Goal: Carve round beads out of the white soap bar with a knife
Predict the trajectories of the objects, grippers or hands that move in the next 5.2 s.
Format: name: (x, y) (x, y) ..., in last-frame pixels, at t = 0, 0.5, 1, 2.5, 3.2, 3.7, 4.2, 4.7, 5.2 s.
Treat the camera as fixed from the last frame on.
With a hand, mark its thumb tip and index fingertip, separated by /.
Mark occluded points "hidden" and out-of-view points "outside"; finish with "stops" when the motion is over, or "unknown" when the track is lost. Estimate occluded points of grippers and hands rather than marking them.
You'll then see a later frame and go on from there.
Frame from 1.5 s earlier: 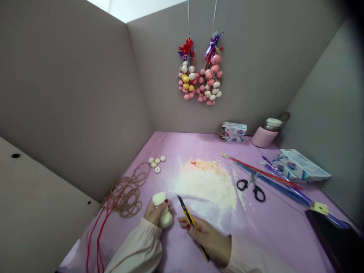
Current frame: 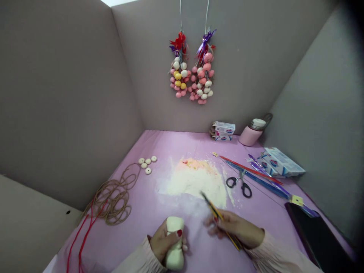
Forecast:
white soap bar: (175, 243) (173, 247) (170, 247) (180, 202) (173, 204) (173, 204) (174, 200) (175, 195) (176, 191)
yellow and black utility knife: (221, 221) (191, 188) (178, 188) (197, 198) (194, 201) (194, 203) (194, 203) (191, 202) (192, 205)
left hand: (181, 230)/(180, 228) (180, 236)/(177, 232) (175, 240)/(175, 237) (185, 206)/(184, 199) (157, 193)/(160, 194) (155, 190)/(157, 191) (173, 205)/(170, 193) (173, 196)/(173, 193) (172, 193)/(173, 191)
right hand: (221, 215)/(212, 217) (181, 188)/(176, 186) (170, 186)/(166, 184) (191, 197)/(187, 195) (189, 199)/(185, 198) (189, 200)/(184, 200) (190, 200)/(186, 201) (196, 205)/(190, 199) (197, 212)/(189, 199)

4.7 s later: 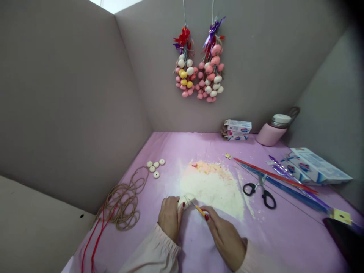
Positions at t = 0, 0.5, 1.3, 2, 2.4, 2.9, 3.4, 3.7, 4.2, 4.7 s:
white soap bar: (184, 203) (184, 199) (183, 199) (183, 199) (181, 197) (182, 197) (181, 197) (182, 198) stops
yellow and black utility knife: (202, 212) (203, 215) (198, 209) (197, 208) (199, 211) (195, 205) (197, 207) (195, 205) (198, 207) (199, 208)
right hand: (207, 217)/(200, 209) (209, 223)/(199, 208) (208, 219)/(195, 203) (208, 219)/(195, 203) (208, 219)/(197, 204) (206, 214)/(192, 199) (208, 216)/(194, 202) (205, 214)/(193, 202) (208, 216)/(195, 203) (205, 216)/(196, 206)

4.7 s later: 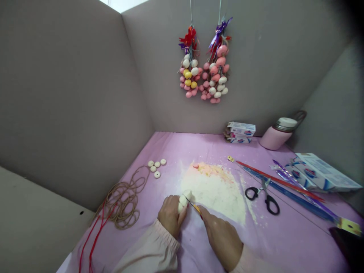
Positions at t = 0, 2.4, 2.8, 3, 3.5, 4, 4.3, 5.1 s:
white soap bar: (184, 201) (182, 198) (184, 199) (184, 200) (185, 201) (185, 202) (188, 209) (189, 207)
yellow and black utility knife: (200, 211) hidden (197, 207) (199, 209) (200, 210) (199, 209) (204, 218) (202, 213)
left hand: (185, 205)/(184, 204) (182, 200)/(182, 199) (185, 203)/(183, 201) (186, 204)/(183, 202) (187, 205)/(183, 203) (187, 207)/(183, 205) (190, 216)/(186, 214) (190, 215)/(186, 213)

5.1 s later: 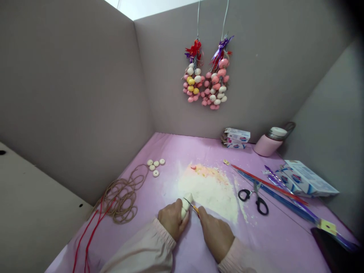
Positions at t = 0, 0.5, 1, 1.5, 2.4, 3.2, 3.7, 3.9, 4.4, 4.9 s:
right hand: (204, 218)/(199, 216) (210, 222)/(205, 221) (206, 218)/(201, 215) (211, 223)/(206, 223) (206, 219)/(204, 220) (202, 214)/(199, 213) (206, 218)/(205, 221) (204, 217)/(204, 218) (200, 212)/(197, 211) (204, 216)/(205, 220)

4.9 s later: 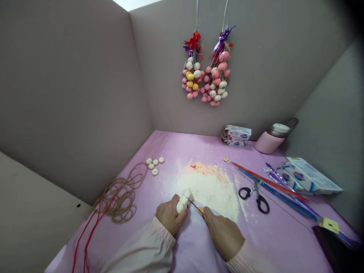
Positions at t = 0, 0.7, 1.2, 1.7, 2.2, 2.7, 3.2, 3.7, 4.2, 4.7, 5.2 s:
yellow and black utility knife: (202, 212) (201, 211) (201, 210) (199, 207) (198, 206) (200, 207) (198, 204) (199, 207) (201, 208) stops
left hand: (185, 206)/(180, 206) (184, 203)/(181, 206) (185, 204)/(181, 205) (185, 205)/(181, 205) (186, 205)/(180, 205) (186, 205)/(181, 203) (187, 205)/(185, 198) (186, 204)/(184, 201) (196, 205)/(189, 186) (191, 192)/(194, 194) (210, 198)/(207, 170)
right hand: (204, 215)/(205, 219) (205, 215)/(203, 218) (205, 214)/(204, 217) (202, 211)/(202, 213) (201, 210)/(201, 213) (204, 213)/(200, 209) (201, 208)/(197, 205) (203, 211)/(201, 211) stops

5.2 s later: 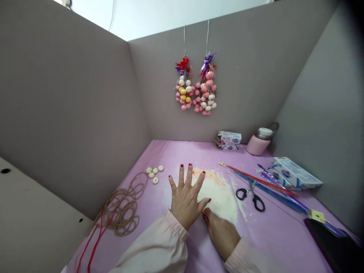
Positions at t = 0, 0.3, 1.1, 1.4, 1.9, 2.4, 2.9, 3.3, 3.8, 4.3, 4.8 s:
white soap bar: hidden hidden (189, 204) (189, 202) (188, 201) (188, 201) (187, 200) (188, 200) (185, 199) stops
yellow and black utility knife: (204, 214) (204, 212) (200, 210) (199, 208) (202, 213) (197, 208) (201, 210) (197, 206) (201, 212) (198, 207) (201, 211)
left hand: (210, 200)/(204, 173) (204, 201)/(194, 177) (190, 208)/(188, 207) (190, 207)/(187, 203) (189, 206)/(187, 204) (190, 205)/(188, 204) (189, 205)/(187, 202) (189, 204)/(188, 203) (185, 202)/(184, 201) stops
right hand: (206, 216)/(204, 217) (206, 216)/(204, 217) (204, 215)/(201, 212) (203, 213)/(202, 214) (205, 216)/(204, 217) (203, 212)/(199, 211) (204, 214)/(204, 216) (202, 211)/(200, 211) (205, 214)/(204, 216) (203, 211)/(202, 213) (205, 214)/(203, 215)

